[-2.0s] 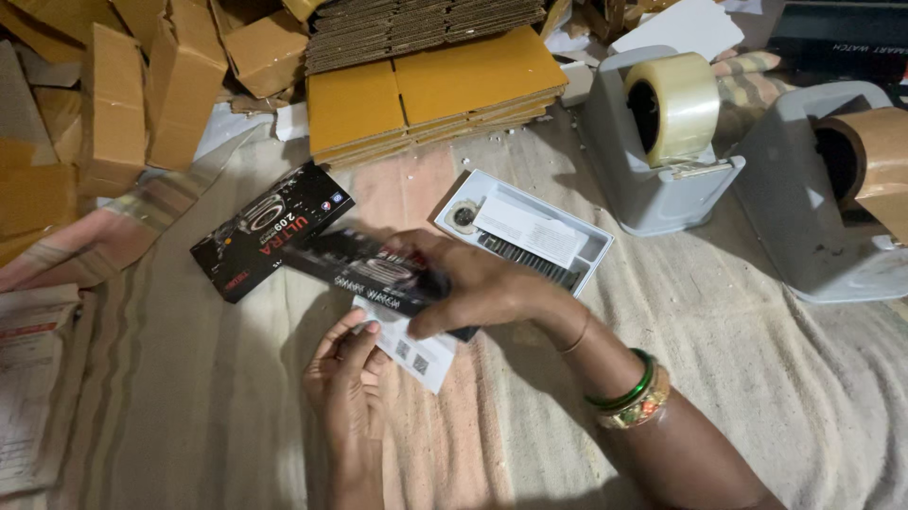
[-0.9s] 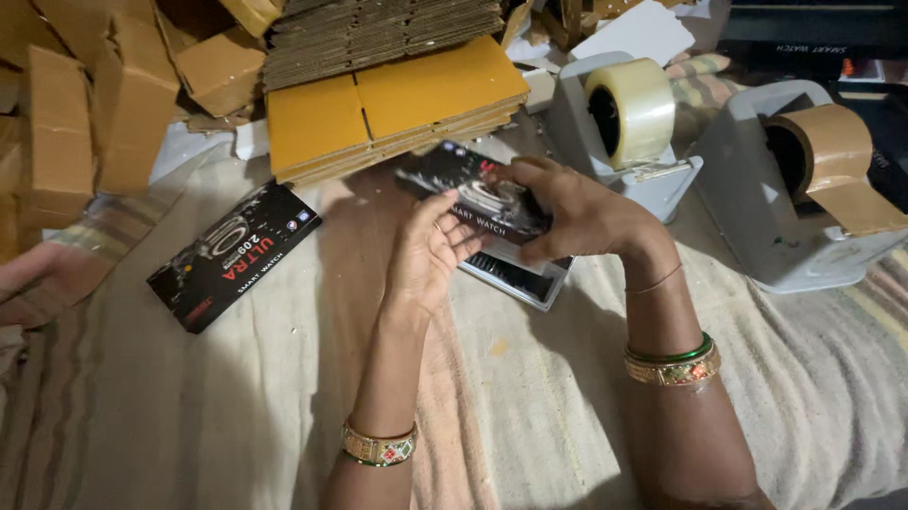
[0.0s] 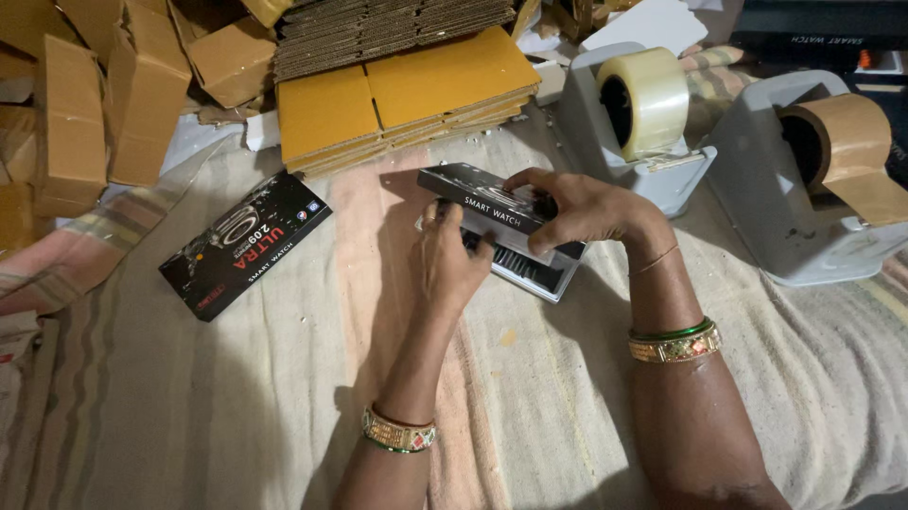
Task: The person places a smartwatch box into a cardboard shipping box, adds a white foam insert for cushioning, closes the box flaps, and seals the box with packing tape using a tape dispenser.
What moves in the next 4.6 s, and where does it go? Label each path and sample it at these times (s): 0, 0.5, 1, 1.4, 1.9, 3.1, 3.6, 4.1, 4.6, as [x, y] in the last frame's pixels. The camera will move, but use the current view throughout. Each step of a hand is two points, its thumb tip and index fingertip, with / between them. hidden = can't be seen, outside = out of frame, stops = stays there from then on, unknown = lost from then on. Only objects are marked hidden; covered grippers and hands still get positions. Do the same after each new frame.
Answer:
black smartwatch box (lid): [499, 203] [502, 203] [503, 203] [504, 204] [504, 205] [499, 210] [490, 234] stops
left hand: [488, 236]/[461, 208] [498, 242]/[467, 200] [454, 223]/[457, 221] [456, 244]/[451, 216] [468, 231]/[468, 215] [480, 228]/[441, 190] [406, 207]/[410, 224] [427, 219]/[424, 224] [424, 221]/[418, 219]
right hand: [544, 252]/[508, 188] [540, 249]/[508, 187] [545, 251]/[515, 188] [543, 253]/[511, 191] [544, 251]/[512, 189] [545, 259]/[510, 192] [519, 305]/[491, 205] [532, 309]/[488, 212] [507, 299]/[487, 214]

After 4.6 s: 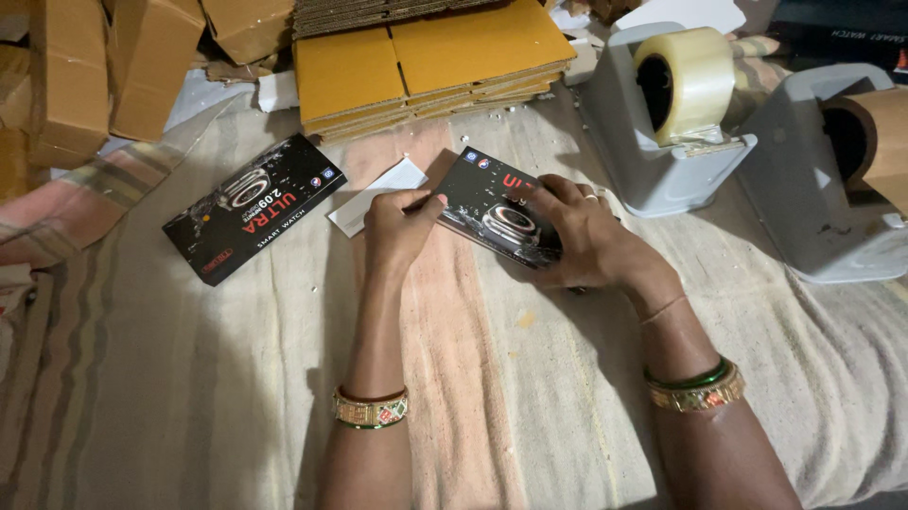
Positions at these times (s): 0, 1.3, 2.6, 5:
black smartwatch box (lid): [511, 213] [516, 207] [545, 210] [519, 216]
long folded white paper slip: [375, 197] [381, 186] [182, 275] [182, 275]
left hand: [442, 196]/[434, 194] [381, 206]/[358, 186] [510, 194]/[473, 151] outside
right hand: [526, 280]/[511, 192] [524, 265]/[520, 184] [512, 262]/[546, 171] [535, 191]/[548, 202]

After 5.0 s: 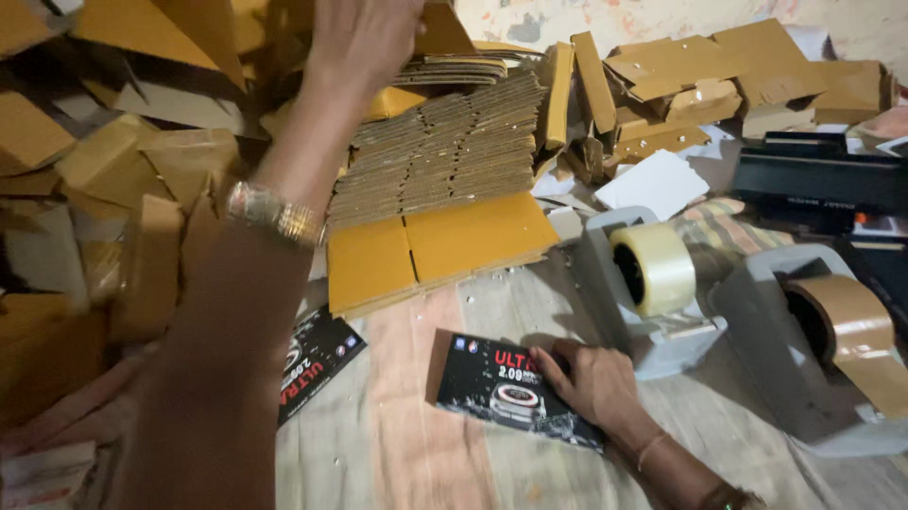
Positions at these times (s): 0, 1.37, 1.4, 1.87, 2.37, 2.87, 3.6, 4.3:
black smartwatch box (lid): [519, 390] [563, 450] stops
small yellow cardboard shipping box: [433, 25] [494, 347] [494, 348] [496, 350] [495, 359] [493, 359] [484, 365] [470, 350]
yellow cardboard box with open flaps: hidden [234, 358] [234, 358] [234, 358] [219, 354] [14, 440] [91, 481] [174, 485]
left hand: [400, 29]/[406, 11] [434, 344]/[417, 330] [435, 343]/[411, 317] [439, 338]/[416, 279] [302, 311]/[317, 281] outside [92, 391]/outside [407, 412]/[383, 352]
right hand: [535, 354]/[549, 358] [594, 328]/[560, 289] [589, 334]/[557, 293] [559, 337]/[597, 260] [552, 351]/[555, 320] [552, 352]/[555, 317] [537, 370]/[543, 334] [549, 391]/[606, 271]

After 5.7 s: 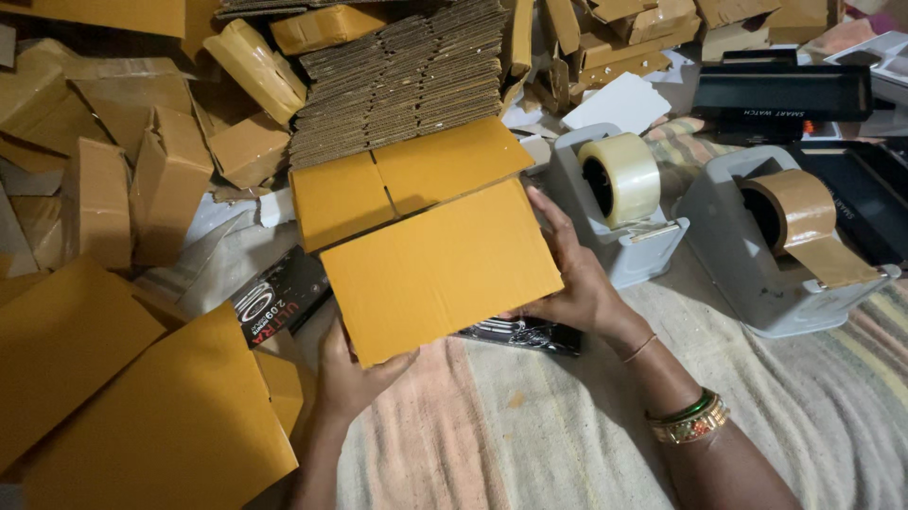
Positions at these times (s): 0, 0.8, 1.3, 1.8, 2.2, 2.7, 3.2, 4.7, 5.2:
black smartwatch box (lid): [518, 331] [510, 318] [685, 134] [663, 158] [362, 215] [408, 259] [474, 295] [478, 309] [480, 312]
small yellow cardboard shipping box: [440, 269] [321, 249] [489, 312] [482, 299] [475, 333] [493, 342] [496, 335] [482, 307] [479, 306]
left hand: [412, 351]/[385, 306] [325, 320]/[288, 304] [433, 354]/[441, 328] [400, 340]/[434, 303] [452, 320]/[466, 285] [463, 353]/[433, 294] [403, 350]/[390, 295] [400, 346]/[388, 273] [407, 352]/[394, 273]
right hand: [508, 310]/[541, 185] [528, 320]/[536, 292] [691, 187]/[703, 181] [655, 220]/[681, 178] [457, 240]/[441, 204] [479, 260]/[468, 245] [524, 274]/[506, 242] [504, 266]/[493, 255] [515, 294]/[512, 256]

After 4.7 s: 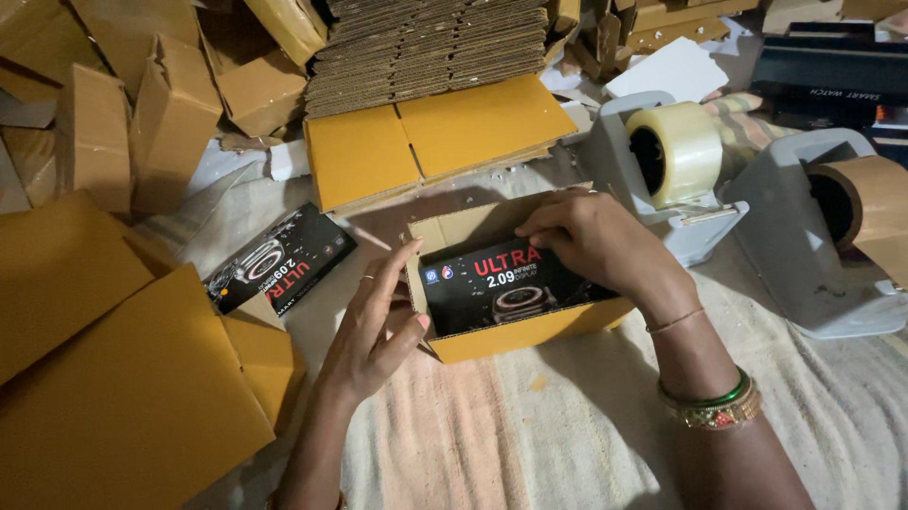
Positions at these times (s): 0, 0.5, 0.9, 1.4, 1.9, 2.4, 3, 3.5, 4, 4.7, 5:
black smartwatch box (lid): [511, 285] [509, 288] [509, 285] [517, 288] [471, 230] [630, 188] [626, 281] stops
small yellow cardboard shipping box: [514, 283] [512, 282] [517, 281] [523, 287] [480, 294] [486, 288] [482, 287] stops
white foam sheet: [667, 75] [667, 75] [667, 75] [667, 75] [667, 75] [667, 75] [667, 75] [667, 75] [677, 61] [451, 239] [470, 295]
left hand: [421, 319]/[412, 238] [430, 326]/[419, 239] [430, 325]/[418, 241] [425, 333]/[414, 241] [385, 325]/[352, 242] [397, 328]/[365, 244] [403, 314]/[365, 245] [400, 314]/[367, 249] [396, 321]/[365, 247] [407, 313]/[369, 245] [405, 316]/[365, 241]
right hand: [539, 240]/[527, 228] [546, 271]/[545, 230] [516, 311]/[548, 239] [520, 271]/[537, 236] [508, 216]/[524, 182] [679, 167]/[688, 143] [649, 275]/[653, 247] [704, 80]/[701, 48] [675, 84]/[641, 65] [471, 218]/[451, 176] [456, 268]/[440, 245]

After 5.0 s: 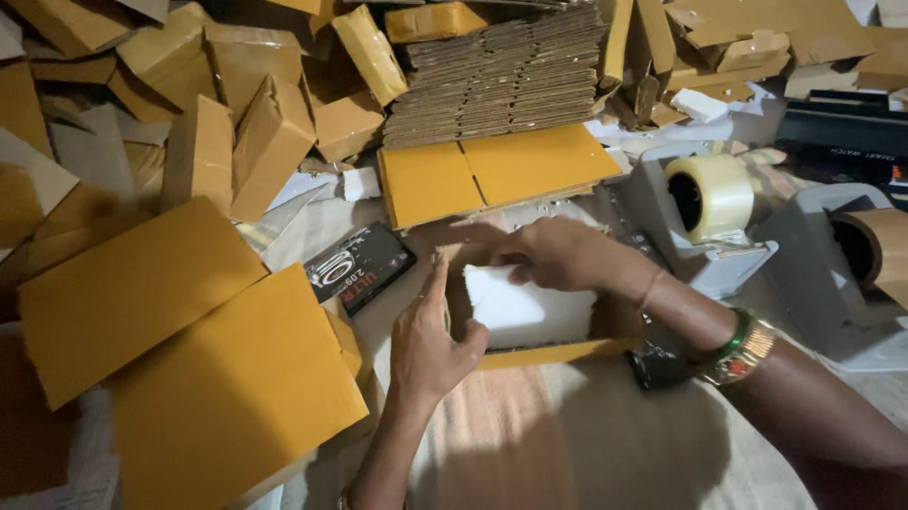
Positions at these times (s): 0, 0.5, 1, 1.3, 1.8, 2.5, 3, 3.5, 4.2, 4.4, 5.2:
white foam sheet: [528, 307] [504, 320] stops
small white foam block: [698, 105] [698, 105] [698, 105] [698, 105] [698, 105] [712, 90] [721, 81] [702, 32] hidden hidden [581, 307]
left hand: [470, 322]/[437, 255] [472, 320]/[442, 253] [467, 320]/[445, 255] [465, 320]/[445, 255] [464, 320]/[444, 255] [463, 321]/[441, 255] [450, 336]/[436, 270] [449, 328]/[438, 265] [466, 313]/[445, 253] stops
right hand: [514, 284]/[498, 264] [494, 308]/[487, 286] [496, 310]/[486, 286] [624, 110]/[631, 99] [610, 162]/[593, 151] [653, 101]/[662, 85] [681, 133]/[662, 100] [701, 64]/[721, 11] [580, 302]/[574, 293] [578, 316]/[572, 308] [602, 317]/[571, 290]

